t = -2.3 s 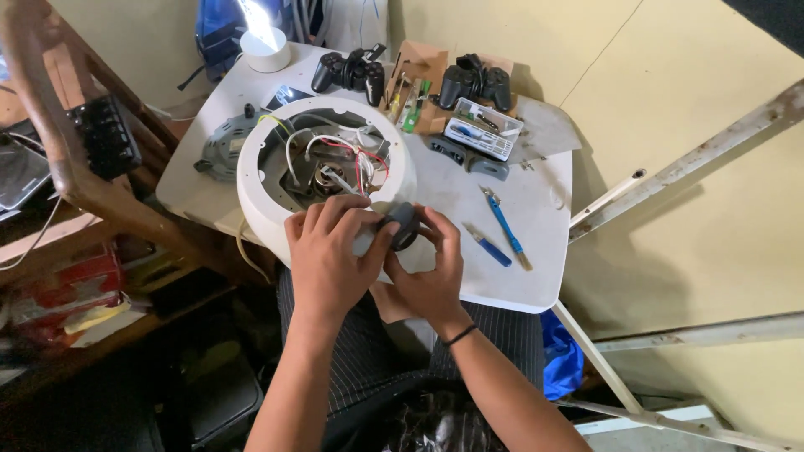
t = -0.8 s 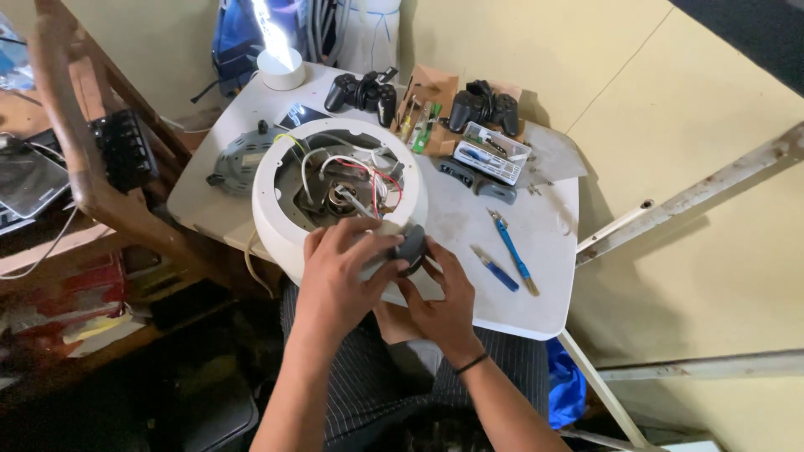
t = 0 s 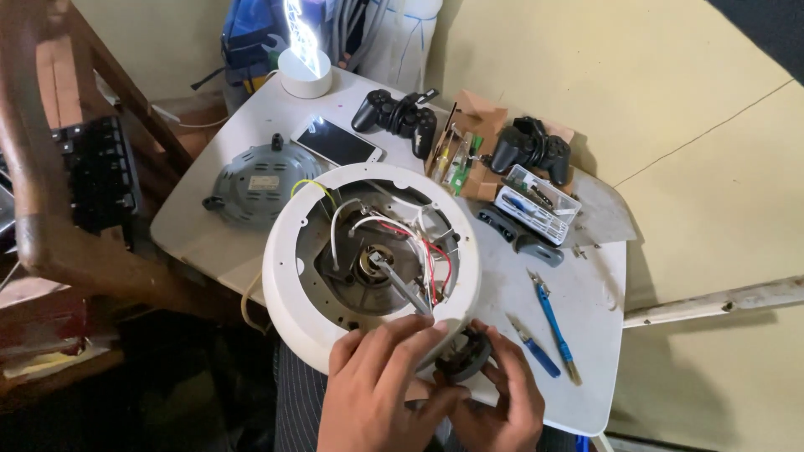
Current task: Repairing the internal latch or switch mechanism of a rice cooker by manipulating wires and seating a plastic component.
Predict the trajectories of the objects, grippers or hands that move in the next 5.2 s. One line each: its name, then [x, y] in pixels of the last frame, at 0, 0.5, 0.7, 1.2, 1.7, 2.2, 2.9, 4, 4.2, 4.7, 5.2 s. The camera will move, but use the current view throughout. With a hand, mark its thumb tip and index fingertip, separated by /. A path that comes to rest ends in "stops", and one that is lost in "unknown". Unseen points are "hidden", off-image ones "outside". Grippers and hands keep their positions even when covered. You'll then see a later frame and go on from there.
white rice cooker body: [372, 266] [368, 259] [368, 257] [370, 267] [371, 273] [372, 270] [389, 268] [404, 280] [403, 291] [482, 361] [495, 397]
gray plastic switch panel with lever: [465, 355] [456, 349] [457, 347] [462, 347] [459, 354] [456, 351] [459, 337] [464, 339] [476, 344] [491, 326] [465, 312]
left hand: [463, 383]/[442, 326] [468, 357]/[444, 320] [468, 343]/[447, 334] [472, 359]/[437, 311] [420, 295]/[401, 302] [442, 275]/[401, 283] [478, 347]/[442, 302] [474, 363]/[445, 306] [489, 377]/[454, 298] [514, 353]/[470, 290] [497, 319]/[448, 264]
right hand: [456, 370]/[494, 331] [470, 370]/[482, 323] [475, 361]/[480, 323] [455, 362]/[487, 321] [430, 377]/[484, 321] [429, 377]/[486, 330] [449, 358]/[479, 332] [508, 365]/[500, 324] [492, 347]/[472, 322] [536, 415]/[513, 345] outside/[550, 352]

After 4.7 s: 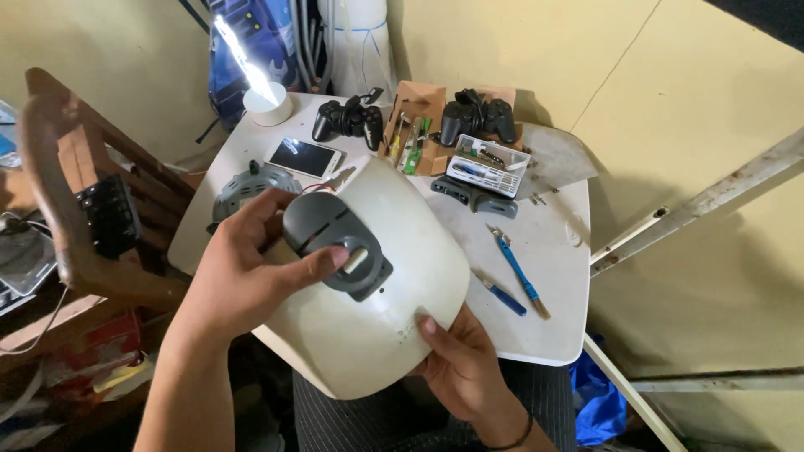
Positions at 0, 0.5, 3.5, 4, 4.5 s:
white rice cooker body: [361, 279] [353, 295] [335, 309] [367, 312] [378, 294]
gray plastic switch panel with lever: [334, 242] [313, 235] [325, 301] [353, 260] [378, 270]
left hand: [341, 254]/[325, 222] [313, 229]/[311, 208] [291, 264]/[329, 233] [317, 198]/[338, 212] [374, 299]/[356, 240]
right hand: [427, 318]/[421, 274] [410, 332]/[418, 263] unknown

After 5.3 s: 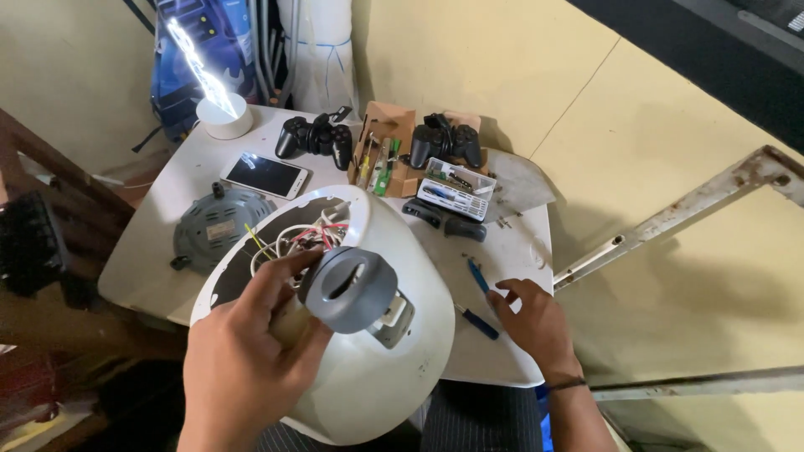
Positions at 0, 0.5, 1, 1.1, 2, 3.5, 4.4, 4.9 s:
white rice cooker body: [329, 314] [337, 311] [348, 308] [350, 308] [352, 309] [343, 294] stops
gray plastic switch panel with lever: [349, 289] [398, 294] [437, 279] [442, 280] [457, 294] [444, 301] [441, 268] [444, 274]
long blue-handled brush: [482, 281] [519, 294] [504, 398] [502, 405] [533, 387] [515, 357] [465, 353] [457, 351]
left hand: [324, 319]/[316, 259] [373, 319]/[360, 266] [410, 306]/[387, 258] [414, 310]/[391, 258] [426, 314]/[406, 271] [411, 321]/[400, 277] [416, 292]/[392, 252] [420, 298]/[399, 252]
right hand: [492, 296]/[498, 289] [515, 304]/[534, 272] [500, 400]/[495, 383] [504, 387]/[480, 371] [528, 391]/[515, 380] [502, 358]/[490, 349] [471, 336]/[446, 326] [446, 346]/[443, 318]

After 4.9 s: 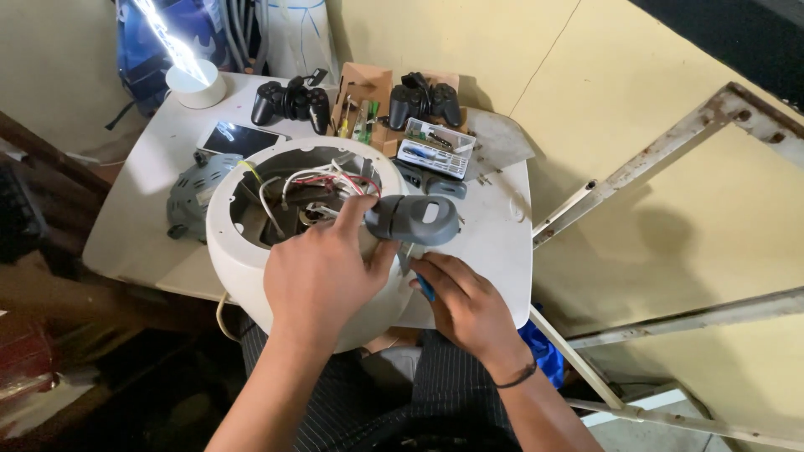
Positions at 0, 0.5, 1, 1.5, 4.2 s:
white rice cooker body: [312, 244] [305, 240] [313, 245] [313, 247] [309, 226]
gray plastic switch panel with lever: [412, 220] [403, 218] [409, 266] [417, 284] hidden
long blue-handled brush: [422, 284] [411, 298] [458, 273] [441, 255] hidden
left hand: [390, 244]/[368, 201] [376, 244]/[353, 204] [380, 279]/[368, 244] [318, 236]/[307, 228] [297, 243]/[306, 225]
right hand: [418, 289]/[414, 263] [415, 323]/[407, 305] [421, 281]/[416, 270] [407, 278]/[413, 289] [141, 102]/[150, 100]

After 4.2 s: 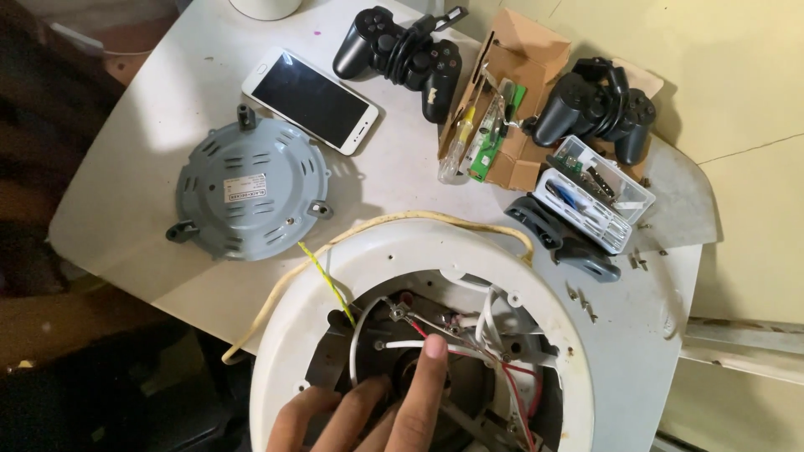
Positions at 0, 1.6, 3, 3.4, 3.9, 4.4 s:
white rice cooker body: [423, 370] [430, 401] [439, 421] [438, 421] [424, 431] [420, 428]
left hand: [398, 397]/[422, 373] [477, 448]/[467, 417] [464, 449]/[469, 431] outside/[475, 427] [450, 438]/[463, 405] [444, 427]/[458, 404]
right hand: [169, 47]/[188, 53] [566, 451]/[538, 432] outside outside outside/[615, 446] outside

